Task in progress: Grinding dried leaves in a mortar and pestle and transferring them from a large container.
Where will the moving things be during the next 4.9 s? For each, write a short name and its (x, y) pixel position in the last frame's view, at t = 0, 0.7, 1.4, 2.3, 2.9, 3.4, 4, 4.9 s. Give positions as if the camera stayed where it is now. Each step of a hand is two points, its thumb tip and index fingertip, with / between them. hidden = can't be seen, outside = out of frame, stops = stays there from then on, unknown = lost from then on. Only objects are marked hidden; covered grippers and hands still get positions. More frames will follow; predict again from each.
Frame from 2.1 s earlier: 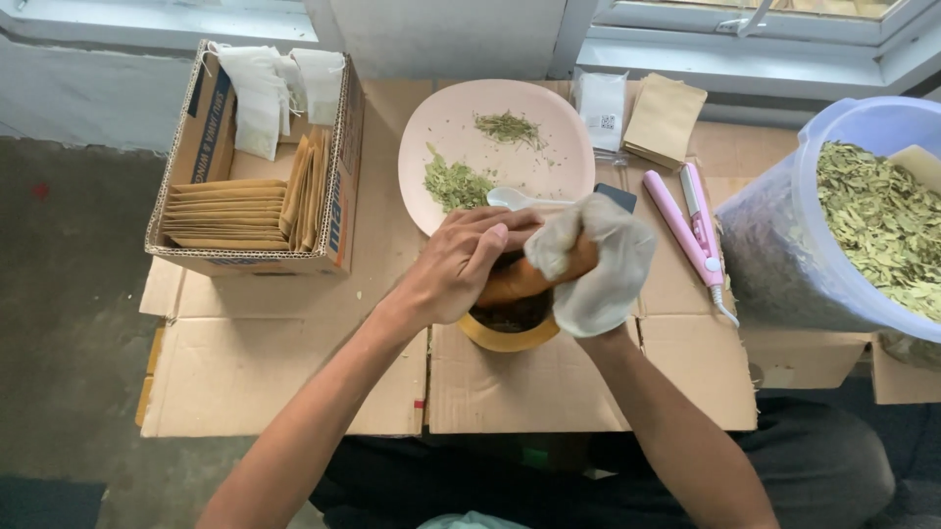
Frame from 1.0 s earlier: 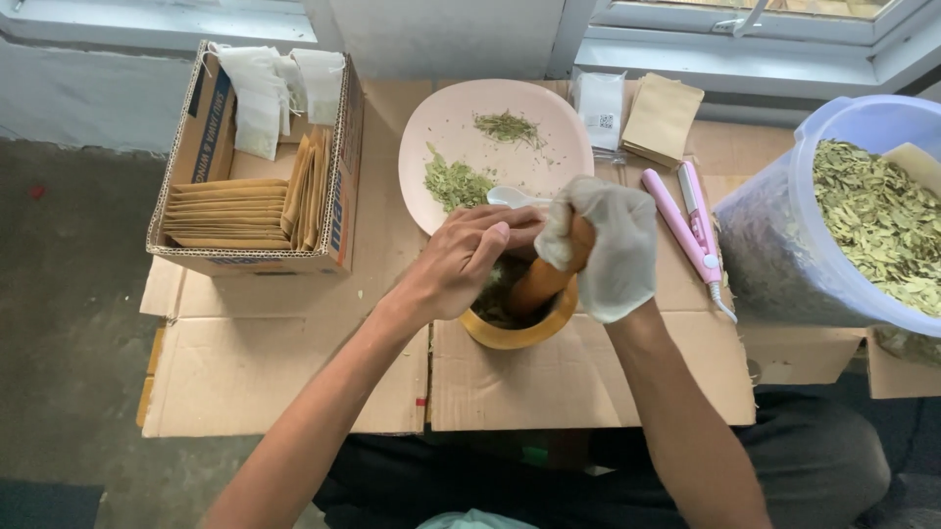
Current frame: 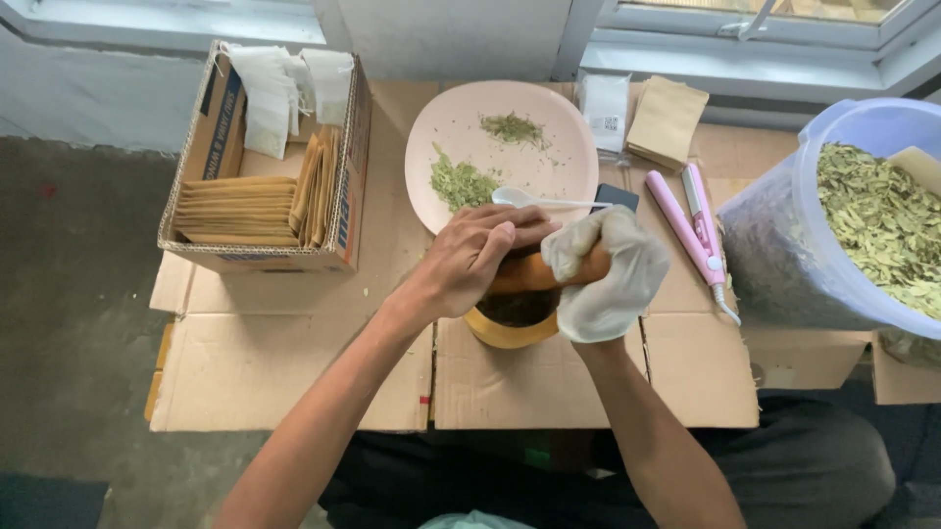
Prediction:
right hand: (606, 210)/(556, 255) (590, 194)/(549, 246) (562, 203)/(543, 258) (518, 237)/(503, 282) (553, 212)/(549, 264) (565, 197)/(553, 246) (599, 194)/(562, 246) (576, 216)/(553, 266)

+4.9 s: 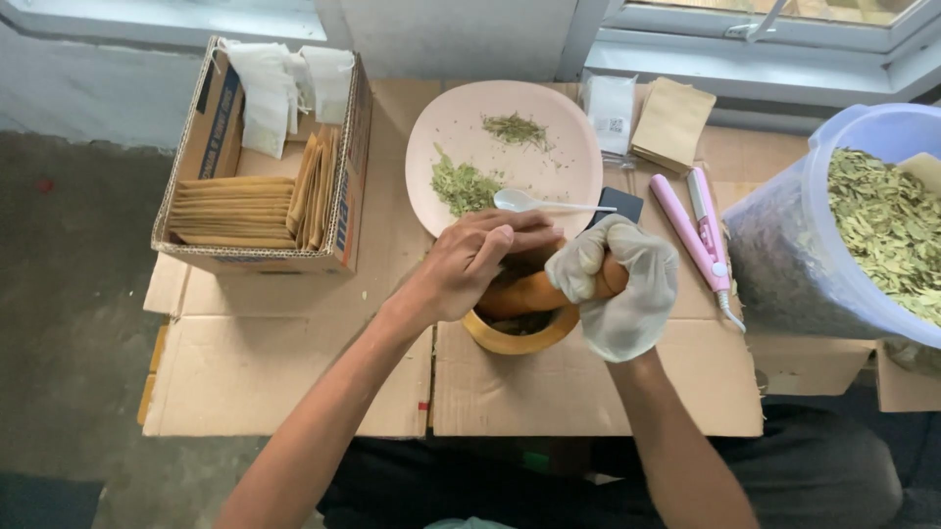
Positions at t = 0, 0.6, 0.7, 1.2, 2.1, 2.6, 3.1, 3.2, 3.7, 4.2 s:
wooden pestle: (550, 289) (550, 267) (547, 279) (552, 277) (557, 283) (548, 296) (531, 287) (524, 298) (548, 277) (531, 282)
right hand: (581, 222)/(557, 272) (580, 194)/(548, 234) (559, 201)/(537, 244) (535, 232)/(517, 278) (566, 222)/(548, 278) (573, 227)/(557, 269) (560, 227)/(545, 284) (544, 235)/(542, 295) (538, 215)/(524, 259) (567, 247)/(537, 277)

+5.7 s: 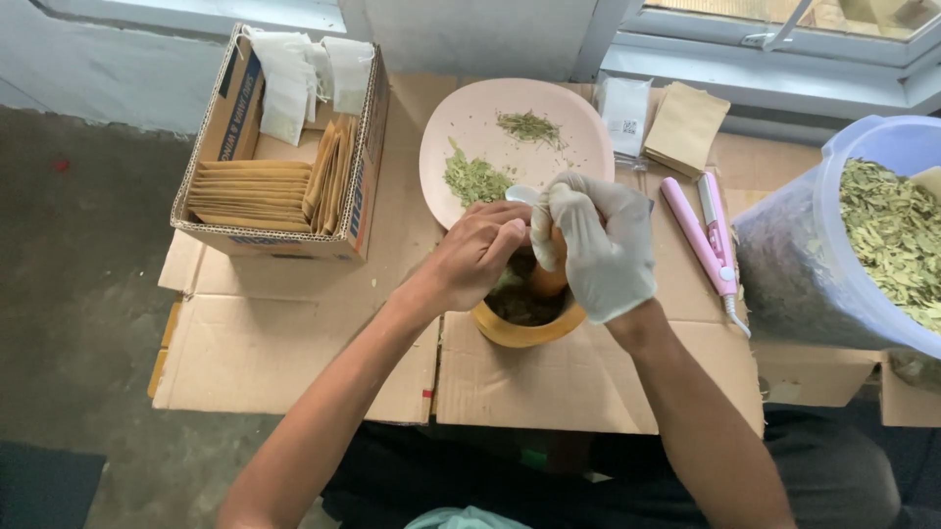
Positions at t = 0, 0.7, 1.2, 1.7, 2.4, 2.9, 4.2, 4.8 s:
wooden pestle: (551, 262) (557, 272) (563, 281) (552, 276) (555, 273) (552, 255) (540, 255) (549, 276)
left hand: (526, 217)/(568, 236) (520, 216)/(573, 224) (518, 216)/(572, 223) (521, 214)/(573, 226) (519, 215)/(570, 226) (516, 215)/(558, 233) (520, 209)/(554, 237) (512, 249)/(500, 235)
right hand: (551, 189)/(535, 243) (612, 213)/(583, 250) (604, 197)/(576, 246) (579, 195)/(551, 242) (612, 201)/(580, 241) (556, 159)/(538, 209) (561, 187)/(554, 249) (573, 218)/(546, 273)

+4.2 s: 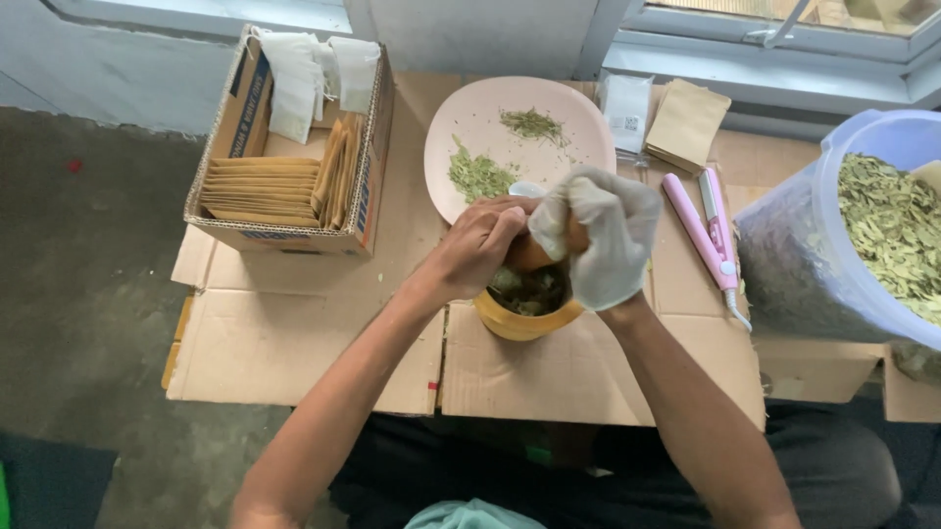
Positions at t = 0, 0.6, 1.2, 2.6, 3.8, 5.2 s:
wooden pestle: (544, 247) (552, 267) (570, 261) (577, 269) (564, 260) (576, 276)
left hand: (524, 206)/(558, 233) (517, 245)/(505, 232) (545, 207)/(583, 218) (540, 204)/(596, 211) (535, 208)/(566, 231) (541, 207)/(549, 216)
right hand: (563, 180)/(558, 241) (575, 210)/(550, 265) (566, 185)/(549, 244) (569, 229)/(550, 270) (556, 186)/(550, 252) (607, 193)/(572, 253)

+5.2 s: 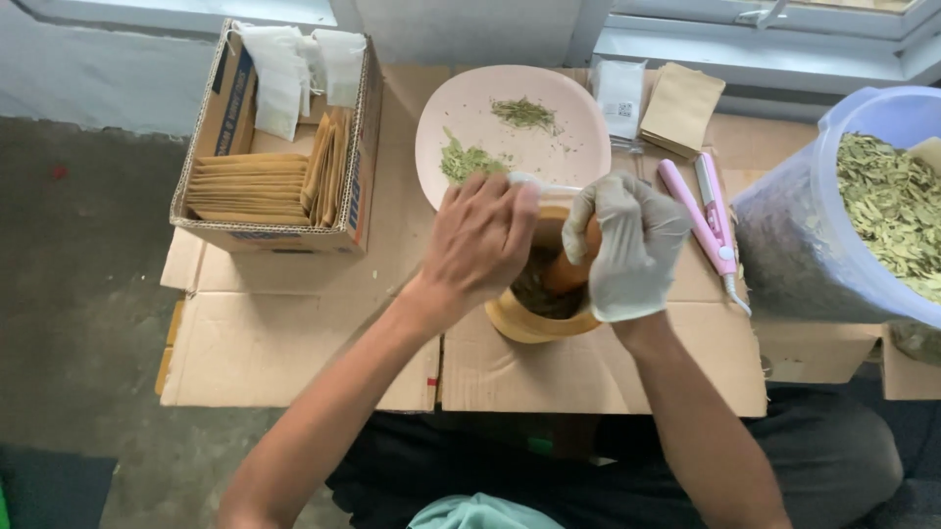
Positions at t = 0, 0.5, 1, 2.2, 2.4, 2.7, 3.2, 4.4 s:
wooden pestle: (572, 262) (575, 282) (550, 264) (557, 274) (579, 271) (587, 267) (579, 253) (556, 252)
left hand: (534, 193)/(543, 203) (552, 184)/(597, 223) (543, 189)/(530, 239) (545, 184)/(590, 225) (552, 188)/(589, 229) (565, 180)/(583, 238) (552, 183)/(591, 218) (541, 192)/(556, 229)
right hand: (602, 175)/(567, 239) (629, 181)/(595, 235) (557, 180)/(552, 239) (560, 218)/(541, 265) (573, 207)/(547, 260) (588, 212)/(564, 257) (575, 192)/(556, 251) (515, 195)/(509, 253)

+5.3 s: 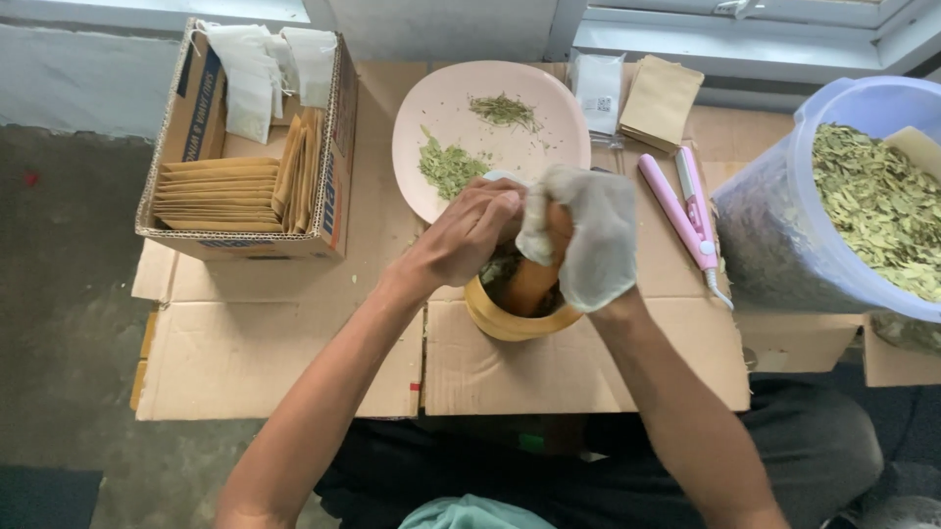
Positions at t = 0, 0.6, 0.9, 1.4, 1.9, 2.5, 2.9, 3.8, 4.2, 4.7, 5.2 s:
wooden pestle: (538, 264) (547, 263) (530, 274) (541, 269) (558, 267) (548, 261) (567, 248) (513, 258) (545, 247) (560, 243) (544, 252)
left hand: (520, 192)/(549, 235) (516, 194)/(544, 231) (511, 198)/(565, 213) (531, 198)/(585, 225) (490, 194)/(549, 201) (502, 190)/(560, 214) (499, 182)/(552, 200) (486, 176)/(543, 191) (476, 179)/(545, 189) (479, 179)/(542, 194) (487, 176)/(542, 200)
right hand: (565, 176)/(539, 231) (563, 179)/(538, 231) (538, 220)/(507, 269) (545, 181)/(524, 240) (552, 183)/(536, 244) (540, 178)/(516, 240) (581, 196)/(548, 256) (528, 191)/(500, 244) (549, 173)/(514, 238) (560, 185)/(537, 253) (545, 161)/(529, 222)

